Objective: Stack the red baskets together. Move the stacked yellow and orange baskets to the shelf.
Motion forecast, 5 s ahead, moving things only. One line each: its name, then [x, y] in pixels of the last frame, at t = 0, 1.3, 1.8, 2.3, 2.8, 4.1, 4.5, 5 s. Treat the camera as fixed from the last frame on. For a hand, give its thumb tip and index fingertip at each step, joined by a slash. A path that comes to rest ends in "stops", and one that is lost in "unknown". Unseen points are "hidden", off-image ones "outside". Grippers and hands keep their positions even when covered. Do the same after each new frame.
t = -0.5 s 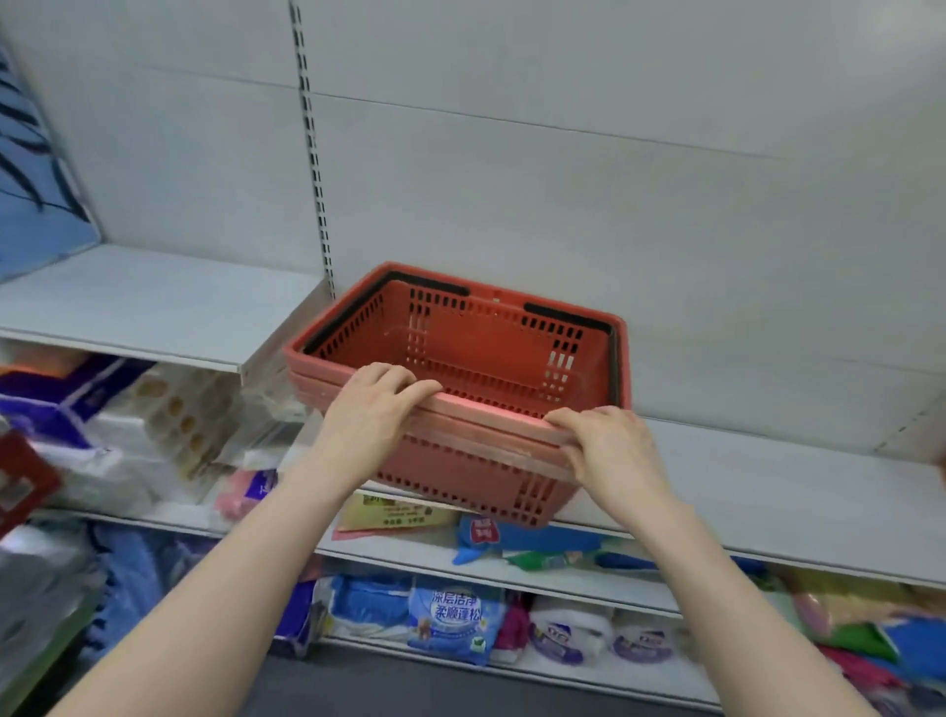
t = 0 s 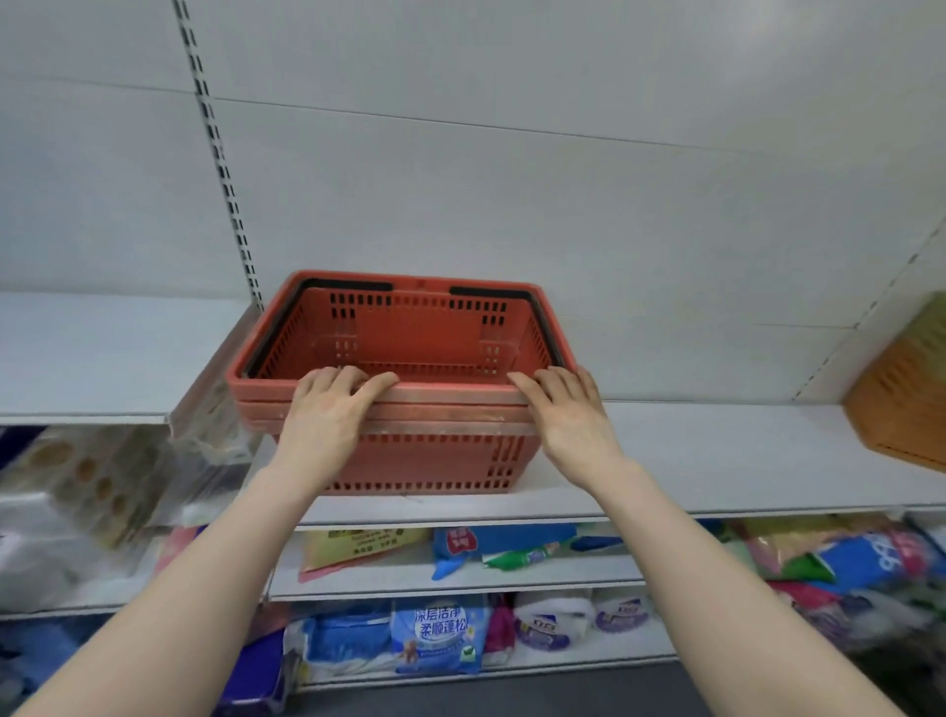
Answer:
stack of red shopping baskets: [402, 384] hidden hidden hidden hidden [445, 391] stops
stack of yellow and orange baskets: [909, 392] [909, 392] [909, 392] [882, 399] [875, 395] [613, 354] [507, 207] [325, 153]
left hand: [345, 416]/[379, 382] outside outside/[936, 369] outside/[931, 373] outside/[938, 381] [886, 482]/[793, 436] [642, 266]/[552, 211] [248, 210]/[179, 132]
right hand: [549, 423]/[522, 379] outside outside outside outside [924, 345]/[870, 315] [779, 176]/[761, 148] [518, 128]/[541, 92]

